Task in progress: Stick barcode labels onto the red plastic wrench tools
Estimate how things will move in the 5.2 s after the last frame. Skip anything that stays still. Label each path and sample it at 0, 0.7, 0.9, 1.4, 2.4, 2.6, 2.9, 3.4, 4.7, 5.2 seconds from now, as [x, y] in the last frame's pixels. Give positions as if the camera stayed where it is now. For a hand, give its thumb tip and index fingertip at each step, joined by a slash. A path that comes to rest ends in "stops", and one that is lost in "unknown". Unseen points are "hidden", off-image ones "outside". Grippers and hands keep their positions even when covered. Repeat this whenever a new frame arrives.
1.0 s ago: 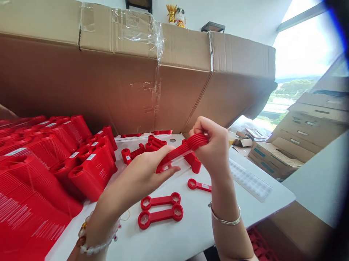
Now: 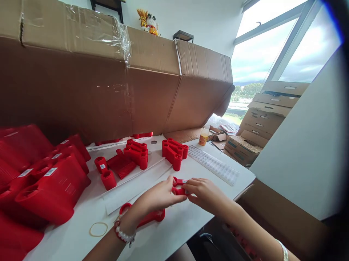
stack of red plastic wrenches: [179, 191] [184, 181] [184, 180] [181, 181] stops
stack of red plastic wrenches: [127, 209] [127, 209] [127, 209] [127, 209] [127, 209] [145, 206] [144, 208] [138, 198] [112, 129] [115, 120]
white barcode label sheet: [139, 184] [139, 184] [139, 184] [142, 182] [184, 148] [191, 161] [197, 176] [209, 194] [118, 100] [138, 85]
left hand: [187, 196]/[177, 189] [139, 173]/[133, 172] [138, 180]/[134, 179] [143, 179]/[141, 175] [164, 190]/[161, 180] [152, 206]/[147, 202] [147, 214]/[145, 207] [148, 203]/[143, 201] [105, 140]/[107, 143] [133, 145]/[133, 150]
right hand: [189, 194]/[182, 194] [183, 183]/[185, 180] [183, 184]/[186, 181] [182, 185]/[181, 179] [174, 178]/[175, 175] [185, 183]/[184, 183] [189, 194]/[188, 195] [199, 207]/[196, 208] [132, 123]/[139, 134] [143, 116]/[147, 130]

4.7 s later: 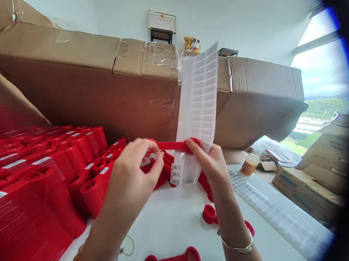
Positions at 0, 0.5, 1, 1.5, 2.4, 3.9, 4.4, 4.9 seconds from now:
stack of red plastic wrenches: [172, 146] [183, 140] [183, 144] [180, 147] [179, 150] [179, 151] [177, 150] [176, 147]
white barcode label sheet: [196, 120] [231, 104] [234, 103] [226, 111] [229, 112] [231, 112] [222, 104] [227, 101]
left hand: [158, 153]/[159, 156] [183, 164]/[182, 169] [185, 164]/[184, 172] [168, 148]/[168, 158] [168, 148]/[170, 158] [169, 148]/[169, 162] [171, 146]/[164, 159] [166, 146]/[144, 140]
right hand: [185, 139]/[187, 152] [204, 135]/[203, 151] [198, 140]/[198, 152] [201, 137]/[198, 146] [200, 140]/[198, 152] [198, 141]/[196, 151] [189, 144]/[189, 155] [193, 141]/[191, 151]

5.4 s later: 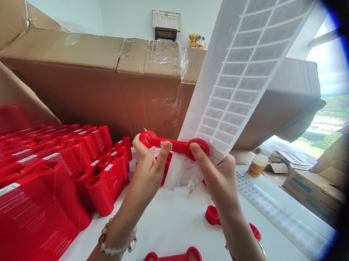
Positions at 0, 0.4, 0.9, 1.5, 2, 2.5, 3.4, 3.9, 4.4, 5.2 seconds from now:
stack of red plastic wrenches: [174, 146] [175, 143] [171, 149] [179, 152] [179, 147] [181, 152] [183, 156] [183, 156] [183, 153] [179, 147]
white barcode label sheet: [229, 98] [226, 97] [198, 123] [210, 115] [201, 103] [197, 102] [197, 96] [198, 96] [196, 101] [216, 101]
left hand: [169, 140]/[149, 135] [159, 131]/[157, 137] [154, 138]/[151, 149] [165, 144]/[163, 161] [161, 139]/[155, 144] [170, 152]/[166, 153] [175, 153]/[170, 154] [174, 156]/[169, 157] [173, 149]/[155, 146] [165, 139]/[160, 144]
right hand: [190, 143]/[187, 156] [195, 138]/[190, 150] [192, 148]/[185, 151] [199, 148]/[192, 148] [206, 146]/[211, 158] [207, 149]/[211, 164] [210, 153]/[211, 168] [209, 153]/[212, 170] [205, 150]/[207, 164] [207, 146]/[206, 157]

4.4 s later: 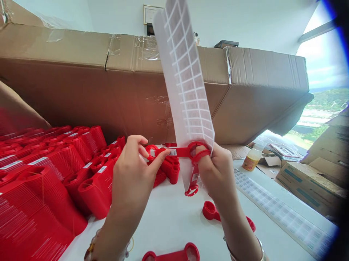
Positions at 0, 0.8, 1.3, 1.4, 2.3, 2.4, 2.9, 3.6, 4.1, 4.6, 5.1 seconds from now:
stack of red plastic wrenches: [176, 152] [172, 145] [170, 148] [171, 149] [170, 153] [169, 156] [169, 160] [169, 161] [170, 161] [169, 155] [173, 155]
white barcode label sheet: [188, 98] [208, 97] [196, 114] [196, 117] [183, 99] [179, 100] [177, 101] [176, 101] [176, 100] [175, 114] [184, 113]
left hand: [166, 148]/[148, 146] [157, 138]/[153, 143] [143, 140]/[154, 152] [145, 142]/[153, 155] [155, 154]/[136, 142] [156, 156]/[137, 144] [159, 158]/[138, 147] [159, 160]/[140, 148] [162, 156]/[146, 148] [157, 146]/[154, 143] [147, 146]/[159, 141]
right hand: [199, 147]/[200, 161] [201, 143]/[200, 154] [193, 143]/[189, 148] [193, 143]/[188, 148] [194, 150]/[200, 162] [192, 152]/[198, 165] [192, 156]/[197, 171] [191, 155]/[197, 171] [190, 154]/[197, 170] [189, 147]/[193, 158] [195, 146]/[198, 156]

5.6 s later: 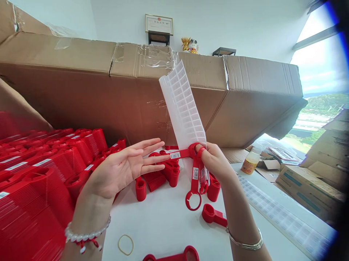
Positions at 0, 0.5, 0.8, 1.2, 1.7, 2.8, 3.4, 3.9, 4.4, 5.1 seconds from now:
stack of red plastic wrenches: [174, 154] [178, 150] [174, 151] [168, 151] [172, 150] [169, 154] [146, 203] [138, 198] [167, 172] [158, 181]
white barcode label sheet: [186, 120] [191, 117] [197, 104] [197, 98] [202, 107] [194, 116] [145, 151] [128, 160] [120, 162] [178, 149]
left hand: [146, 148]/[160, 140] [142, 142]/[149, 138] [171, 148]/[147, 134] [174, 149]/[142, 138] [144, 138]/[147, 141] [142, 148]/[146, 144] [131, 144]/[142, 137] [115, 139]/[119, 135] [118, 136]/[120, 137] [173, 161]/[165, 169]
right hand: [195, 148]/[196, 156] [198, 144]/[202, 153] [197, 148]/[202, 159] [193, 152]/[195, 163] [199, 146]/[199, 156] [195, 150]/[193, 158] [171, 179]/[173, 190] [163, 173]/[156, 177] [190, 160]/[188, 174] [185, 156]/[169, 160]

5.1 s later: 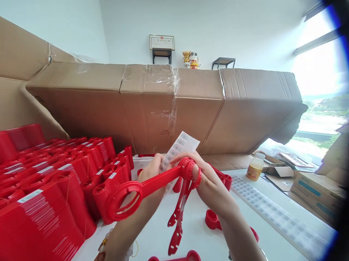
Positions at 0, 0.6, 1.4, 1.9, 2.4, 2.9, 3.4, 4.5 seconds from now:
stack of red plastic wrenches: [161, 181] [209, 137] [233, 133] [234, 134] [230, 135] [233, 136] hidden [169, 223]
white barcode label sheet: [178, 154] [203, 158] [208, 159] [206, 164] [205, 161] [193, 168] [196, 164] [185, 225]
left hand: [174, 165]/[167, 172] [167, 177]/[175, 182] [176, 175]/[179, 180] [174, 181]/[178, 185] [181, 172]/[171, 185] [173, 181]/[161, 185] [169, 182]/[162, 183] [174, 165]/[172, 165]
right hand: [183, 160]/[169, 164] [227, 140]/[213, 139] [243, 139]/[238, 143] [243, 139]/[240, 144] [239, 139]/[235, 146] [235, 139]/[231, 144] unknown

